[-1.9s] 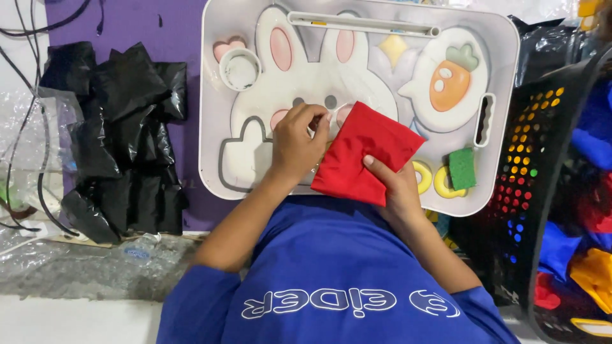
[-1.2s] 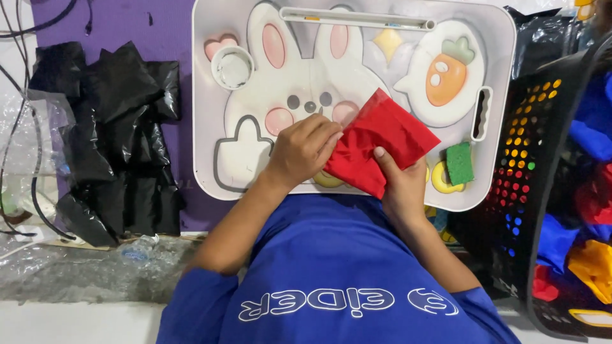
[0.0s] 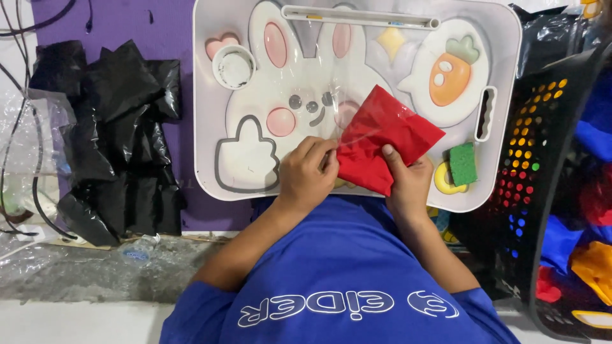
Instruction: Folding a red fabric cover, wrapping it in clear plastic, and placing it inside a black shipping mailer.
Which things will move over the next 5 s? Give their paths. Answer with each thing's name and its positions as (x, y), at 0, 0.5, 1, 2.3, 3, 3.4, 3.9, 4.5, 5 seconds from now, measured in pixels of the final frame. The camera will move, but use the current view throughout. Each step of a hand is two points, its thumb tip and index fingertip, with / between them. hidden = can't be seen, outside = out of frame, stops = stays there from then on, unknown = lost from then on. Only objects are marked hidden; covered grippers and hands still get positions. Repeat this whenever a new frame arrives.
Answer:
folded red fabric cover: (386, 140) (388, 135) (387, 132) (383, 122) (371, 124) (362, 121) (366, 119) (365, 119) (351, 111)
clear plastic bag: (344, 96) (339, 94) (343, 101) (341, 99) (339, 99) (330, 98) (338, 95) (348, 103) (346, 106)
left hand: (330, 152)/(335, 148) (331, 143)/(310, 132) (341, 156)/(321, 130) (329, 151)/(307, 142) (339, 127)/(318, 97) (347, 133)/(324, 99) (346, 163)/(348, 127) (353, 174)/(364, 138) (398, 178)/(415, 136)
right hand: (383, 144)/(391, 143) (393, 134)/(397, 129) (400, 134)/(401, 128) (379, 137)/(401, 125) (373, 144)/(378, 130) (364, 142)/(371, 129) (373, 135)/(374, 131) (371, 139)/(378, 125) (372, 133)/(384, 118)

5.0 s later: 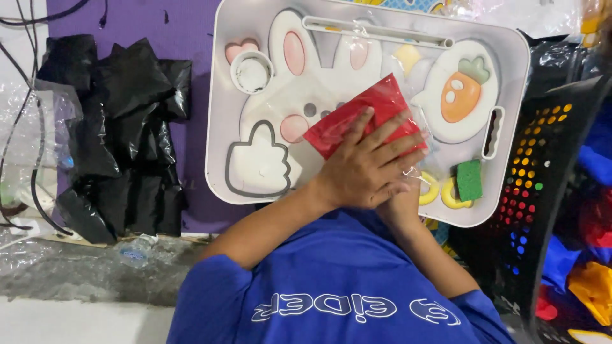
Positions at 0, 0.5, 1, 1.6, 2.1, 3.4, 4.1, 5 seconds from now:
folded red fabric cover: (366, 122) (379, 117) (377, 110) (371, 141) (345, 149) (352, 118) (359, 144) (345, 139)
clear plastic bag: (361, 117) (379, 138) (384, 132) (385, 156) (365, 164) (382, 102) (361, 119) (349, 106)
left hand: (412, 190)/(430, 150) (344, 134)/(307, 97) (377, 172)/(372, 143) (355, 157)/(357, 115) (336, 161)/(339, 129) (344, 137)/(333, 105) (328, 119)/(322, 119) (349, 158)/(358, 114)
right hand: (384, 144)/(396, 131) (385, 146)/(396, 138) (390, 139)/(390, 154) (371, 165)/(387, 149) (359, 181)/(361, 173) (375, 140)/(398, 116) (401, 131)/(406, 121) (344, 169)/(354, 124)

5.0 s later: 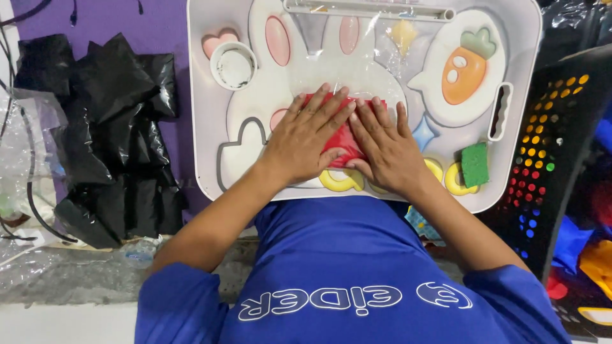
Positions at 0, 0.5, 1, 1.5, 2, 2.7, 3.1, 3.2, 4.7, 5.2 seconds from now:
folded red fabric cover: (341, 132) (341, 129) (346, 129) (347, 129) (351, 124) (367, 70) (356, 72) (356, 72) (359, 43) (361, 46)
clear plastic bag: (344, 96) (345, 85) (356, 85) (354, 84) (353, 85) (364, 64) (355, 64) (354, 64) (360, 36) (362, 40)
left hand: (347, 152)/(354, 104) (347, 151)/(355, 102) (345, 151)/(352, 103) (343, 165)/(348, 109) (304, 124)/(324, 108) (311, 78)/(311, 80) (304, 81)/(304, 76) (304, 82)/(303, 75) (355, 70)/(358, 29) (349, 68)/(354, 26)
right hand: (343, 164)/(350, 115) (347, 163)/(351, 111) (354, 174)/(348, 119) (355, 173)/(348, 119) (371, 161)/(356, 104) (396, 89)/(403, 77) (390, 74)/(401, 57) (390, 73)/(401, 57) (345, 85)/(366, 35) (343, 85)/(361, 36)

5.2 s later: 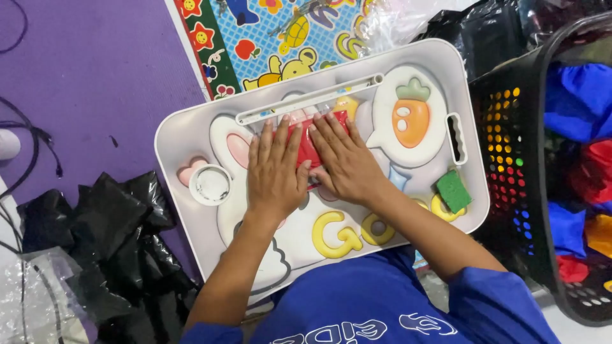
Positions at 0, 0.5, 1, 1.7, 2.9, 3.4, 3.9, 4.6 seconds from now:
folded red fabric cover: (311, 145) (317, 146) (331, 147) (332, 137) (359, 219) (354, 200) (364, 208) (391, 248)
clear plastic bag: (310, 140) (316, 141) (332, 143) (333, 133) (360, 215) (354, 198) (363, 206) (388, 247)
black shipping mailer: hidden hidden hidden (477, 37) (280, 198) (262, 199) (261, 199) (283, 189)
left hand: (308, 161)/(300, 125) (310, 160)/(301, 125) (310, 165)/(300, 135) (304, 166)/(292, 135) (320, 233)/(254, 209) (241, 253)/(232, 237) (234, 248)/(228, 237) (294, 207)/(281, 223)
right hand: (308, 174)/(309, 129) (310, 172)/(311, 127) (468, 3)/(467, 4) (448, 59)/(448, 59) (319, 228)/(314, 224) (354, 200)/(336, 149) (373, 212)/(393, 189) (403, 241)/(400, 212)

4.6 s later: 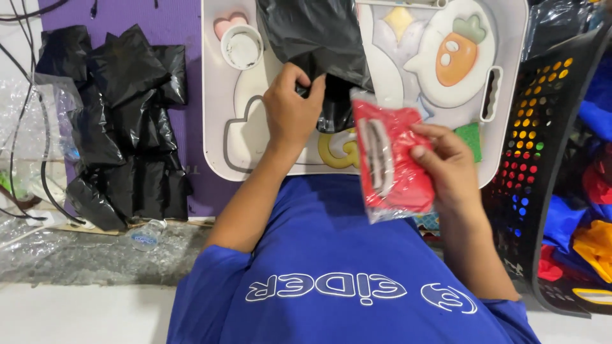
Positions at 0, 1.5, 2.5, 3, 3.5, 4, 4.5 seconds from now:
folded red fabric cover: (394, 161) (387, 109) (380, 89) (375, 83) (373, 80) (373, 80) (363, 86)
clear plastic bag: (392, 160) (386, 110) (380, 89) (375, 83) (373, 80) (373, 80) (363, 86)
black shipping mailer: (318, 50) (319, 50) (306, 44) (305, 43) (306, 46) (309, 44) (296, 52)
left hand: (320, 78)/(303, 86) (338, 116)/(338, 107) (334, 108)/(335, 107) (341, 110)/(317, 97) (345, 121)/(333, 106) (339, 88)/(331, 82) (339, 95)/(326, 75)
right hand: (411, 149)/(418, 124) (376, 116)/(411, 100) (362, 92)/(394, 84) (364, 87)/(393, 81) (357, 82)/(387, 81) (380, 86)/(387, 81) (363, 93)/(385, 75)

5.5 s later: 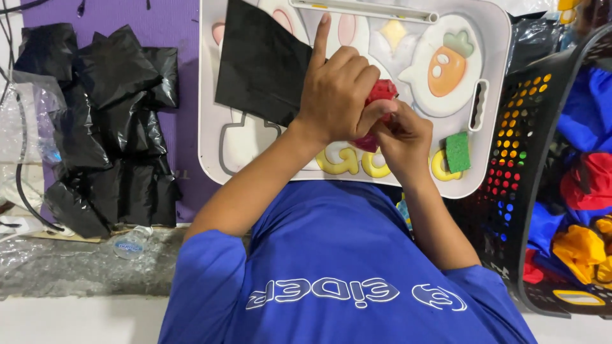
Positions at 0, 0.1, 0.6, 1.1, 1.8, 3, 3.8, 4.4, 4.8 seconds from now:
folded red fabric cover: (366, 110) (365, 110) (372, 90) (375, 88) (391, 85) (384, 84) (376, 90) (372, 96) (380, 85)
clear plastic bag: (366, 110) (365, 110) (372, 90) (375, 88) (391, 85) (384, 84) (376, 90) (372, 96) (380, 85)
black shipping mailer: (279, 72) (278, 71) (320, 37) (339, 35) (382, 36) (362, 34) (306, 43) (351, 41) (369, 38)
left hand: (399, 107)/(362, 91) (396, 107)/(362, 90) (345, 70)/(332, 62) (364, 92)/(351, 76) (354, 109)/(365, 90) (362, 80)/(355, 68) (393, 115)/(399, 72) (331, 87)/(301, 53) (357, 97)/(360, 85)
right hand: (380, 122)/(375, 118) (377, 120)/(372, 115) (376, 100)/(393, 84) (378, 92)/(387, 81) (392, 93)/(396, 90) (379, 96)/(385, 90) (373, 116)/(373, 126) (378, 105)/(392, 119) (390, 80)/(393, 73)

